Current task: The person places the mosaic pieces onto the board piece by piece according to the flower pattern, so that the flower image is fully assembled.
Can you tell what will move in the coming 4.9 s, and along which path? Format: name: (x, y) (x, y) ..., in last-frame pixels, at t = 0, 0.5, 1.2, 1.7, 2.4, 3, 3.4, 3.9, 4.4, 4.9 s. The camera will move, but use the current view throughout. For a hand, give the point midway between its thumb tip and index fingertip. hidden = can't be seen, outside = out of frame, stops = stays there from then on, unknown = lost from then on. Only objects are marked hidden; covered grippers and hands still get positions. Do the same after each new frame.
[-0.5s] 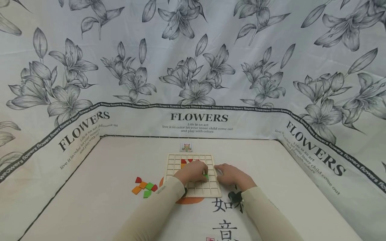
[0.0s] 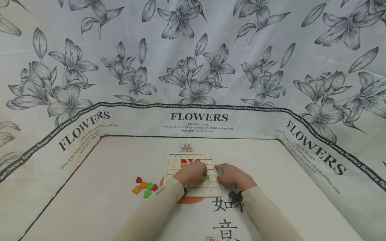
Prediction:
light green square tile: (150, 186) (150, 186) (150, 186) (150, 186) (150, 186) (150, 183) (160, 177) (171, 177) (179, 177) (186, 178)
left hand: (211, 179) (207, 175) (184, 175) (166, 182) (157, 185) (158, 184) (169, 179) (178, 178) (187, 178) (193, 179)

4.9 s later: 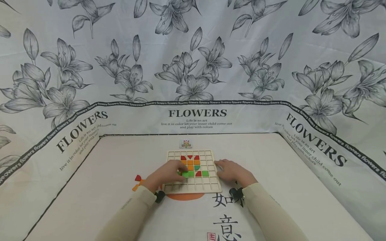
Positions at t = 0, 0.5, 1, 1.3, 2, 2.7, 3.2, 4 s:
left hand: (193, 176) (198, 179) (199, 179) (200, 180) (194, 179) (175, 176) (162, 178) (153, 182)

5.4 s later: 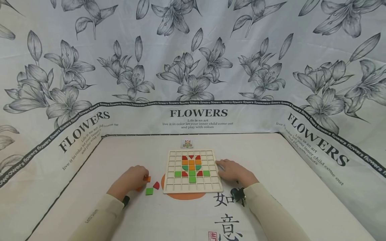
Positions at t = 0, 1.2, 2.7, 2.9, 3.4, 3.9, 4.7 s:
orange square tile: (148, 179) (163, 174) (192, 176) (195, 177) (199, 178) stops
left hand: (153, 181) (170, 176) (199, 177) (202, 177) (206, 179) stops

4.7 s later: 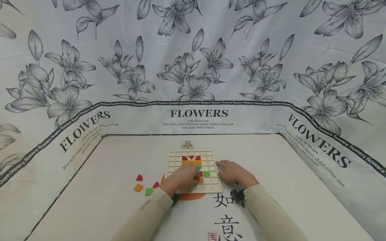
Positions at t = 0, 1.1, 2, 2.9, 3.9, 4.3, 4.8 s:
orange square tile: (138, 188) (138, 188) (138, 188) (139, 187) (157, 180) (167, 176) (178, 175)
left hand: (206, 182) (180, 178) (151, 183) (146, 188) (165, 181) (176, 177) (188, 177)

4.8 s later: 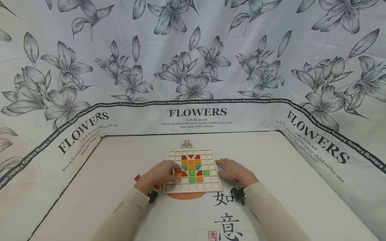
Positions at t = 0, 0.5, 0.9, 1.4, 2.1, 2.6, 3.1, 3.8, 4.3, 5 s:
orange square tile: (178, 175) (183, 177) (185, 179) stops
left hand: (187, 176) (192, 178) (193, 179) (193, 181) (192, 182) (185, 178) (173, 179) (164, 185) stops

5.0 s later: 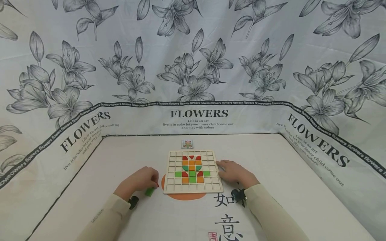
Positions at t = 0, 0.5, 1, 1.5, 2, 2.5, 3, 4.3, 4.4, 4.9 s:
red quarter-circle tile: (157, 183) (162, 177) (168, 175) (174, 173) (176, 174) (175, 176) (176, 180) stops
left hand: (163, 185) (171, 176) (177, 178) (184, 174) (186, 175) (184, 176) (184, 177) (185, 180) (185, 180) (177, 177)

